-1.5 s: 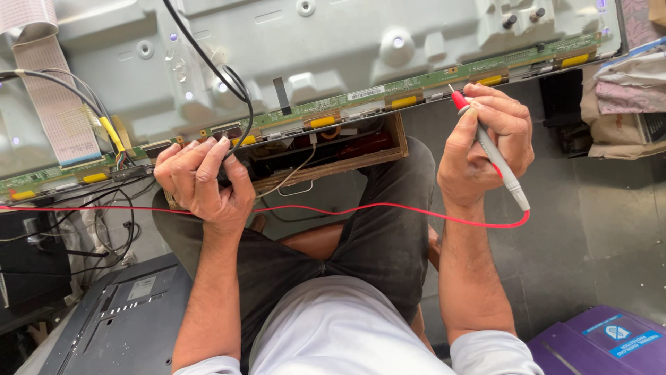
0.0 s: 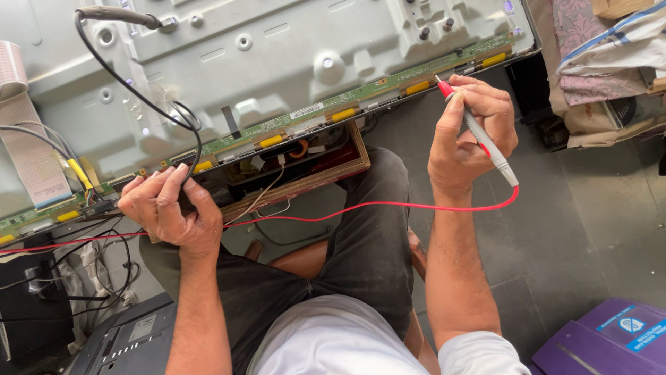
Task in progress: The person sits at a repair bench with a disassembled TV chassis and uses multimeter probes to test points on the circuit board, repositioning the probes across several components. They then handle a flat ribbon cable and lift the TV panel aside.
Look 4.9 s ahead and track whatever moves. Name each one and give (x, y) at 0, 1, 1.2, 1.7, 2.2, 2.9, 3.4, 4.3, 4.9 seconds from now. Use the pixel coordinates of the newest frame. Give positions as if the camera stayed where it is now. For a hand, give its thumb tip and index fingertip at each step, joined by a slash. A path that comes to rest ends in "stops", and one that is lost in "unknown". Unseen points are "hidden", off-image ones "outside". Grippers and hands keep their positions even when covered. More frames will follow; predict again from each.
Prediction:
red and grey multimeter probe: (479, 131) (501, 123) (501, 120) (503, 117) (505, 115) (504, 115) (508, 115) (499, 117) (492, 118)
right hand: (458, 94)/(461, 97) (484, 86)/(487, 88) (484, 84)/(489, 85) (486, 81)/(490, 83) (489, 81)/(492, 84) (489, 80)/(492, 82) (491, 81)/(494, 83) (484, 83)/(487, 84) (476, 83)/(479, 85)

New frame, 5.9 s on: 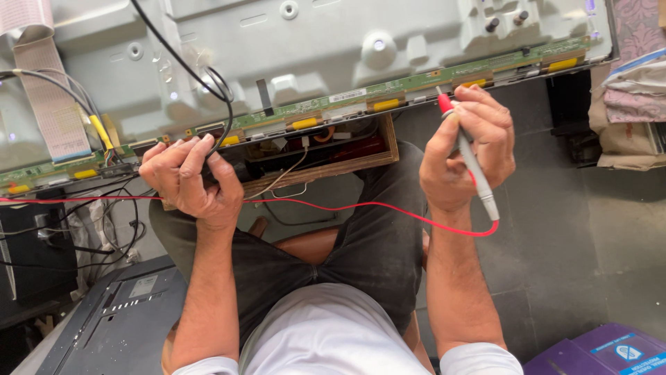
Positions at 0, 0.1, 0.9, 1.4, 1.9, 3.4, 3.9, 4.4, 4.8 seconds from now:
red and grey multimeter probe: (468, 155) (456, 157) (430, 160) (430, 159) (431, 158) (423, 161) (412, 164) (332, 182) (203, 201)
left hand: (209, 150)/(210, 138) (209, 151)/(209, 138) (210, 152)/(207, 138) (209, 152)/(208, 138) (209, 151)/(207, 137) (201, 155)/(192, 144) (193, 164)/(183, 154) (128, 181)/(108, 173) (81, 184)/(52, 178)
right hand: (456, 112)/(459, 112) (442, 114)/(444, 115) (411, 120)/(413, 122) (411, 119)/(413, 122) (411, 119)/(413, 121) (404, 123)/(408, 123) (393, 128)/(396, 129) (308, 143)/(313, 143) (177, 167)/(171, 167)

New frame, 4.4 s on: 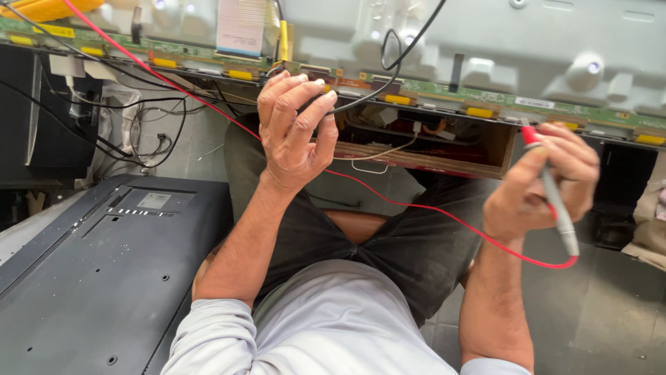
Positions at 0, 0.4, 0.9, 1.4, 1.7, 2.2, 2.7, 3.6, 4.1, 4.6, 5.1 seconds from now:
red and grey multimeter probe: (552, 189) (434, 159) (424, 146) (425, 135) stops
left hand: (329, 109)/(333, 96) (286, 93)/(284, 79) (285, 87)/(281, 73) stops
right hand: (544, 145)/(548, 147) (413, 118)/(422, 117) (404, 104)/(409, 102) (403, 94)/(405, 90) (404, 93)/(406, 89) (402, 95)/(404, 91) (403, 97)/(405, 94) (407, 93)/(410, 92) stops

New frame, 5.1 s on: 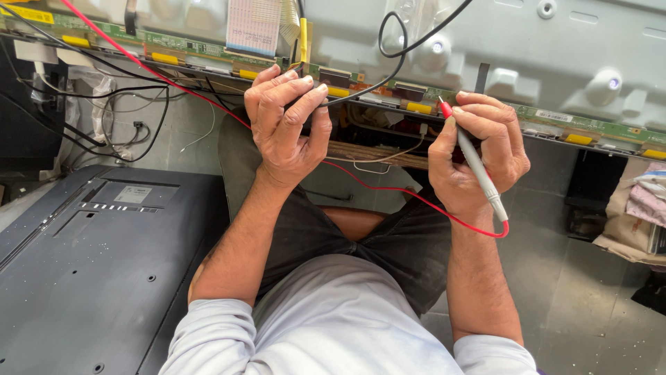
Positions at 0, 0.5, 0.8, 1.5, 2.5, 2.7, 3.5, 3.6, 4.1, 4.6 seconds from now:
red and grey multimeter probe: (473, 159) (474, 158) (473, 154) (470, 160) (471, 171) (473, 173) (355, 163) (335, 158) (294, 147) (305, 146)
left hand: (323, 101)/(326, 90) (321, 101)/(319, 87) (320, 106)/(315, 92) (317, 110)/(312, 99) (314, 114)/(311, 101) (323, 127)/(314, 112) (227, 115)/(208, 95) (226, 115)/(206, 93) (214, 127)/(199, 115) (246, 96)/(265, 107)
right hand: (450, 113)/(456, 117) (456, 115)/(456, 116) (457, 127)/(455, 129) (453, 128)/(451, 130) (448, 128)/(454, 130) (450, 127)/(454, 130) (320, 123)/(327, 121) (301, 120)/(306, 115) (262, 109)/(267, 104) (271, 110)/(279, 111)

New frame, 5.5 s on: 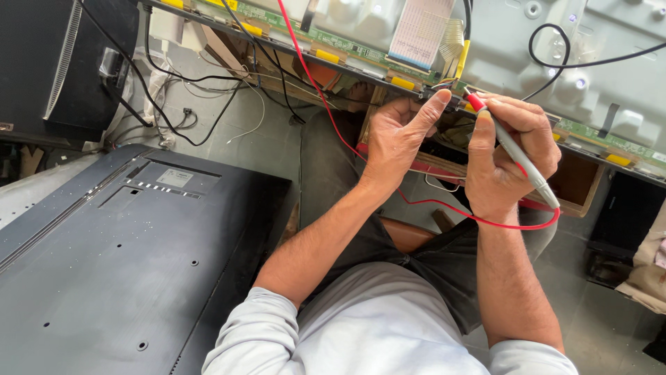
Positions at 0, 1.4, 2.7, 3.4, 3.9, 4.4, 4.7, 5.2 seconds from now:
red and grey multimeter probe: (512, 148) (453, 109) (466, 108) (457, 105) (441, 99) stops
left hand: (440, 99)/(441, 113) (363, 78)/(375, 95) (362, 78)/(371, 88) (363, 80)/(372, 88) (363, 77)/(371, 85) stops
right hand: (480, 112)/(489, 113) (416, 80)/(427, 69) (429, 78)/(433, 82) (420, 76)/(423, 79) (408, 72)/(409, 72) (408, 74)/(408, 71) (408, 75)/(409, 74) (404, 65)/(408, 65)

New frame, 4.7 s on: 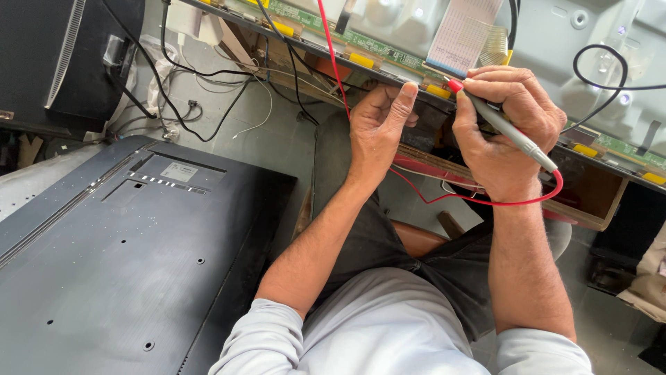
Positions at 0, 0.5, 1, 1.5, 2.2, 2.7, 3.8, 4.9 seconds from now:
red and grey multimeter probe: (501, 123) (502, 121) (500, 116) (499, 121) (463, 119) (456, 114) (442, 102) (443, 102)
right hand: (465, 93)/(469, 93) (462, 83)/(469, 84) (461, 85)/(468, 84) (460, 86)/(467, 88) (430, 86)/(437, 78) (424, 83)/(432, 72) (409, 74)/(416, 67) (410, 74)/(416, 69)

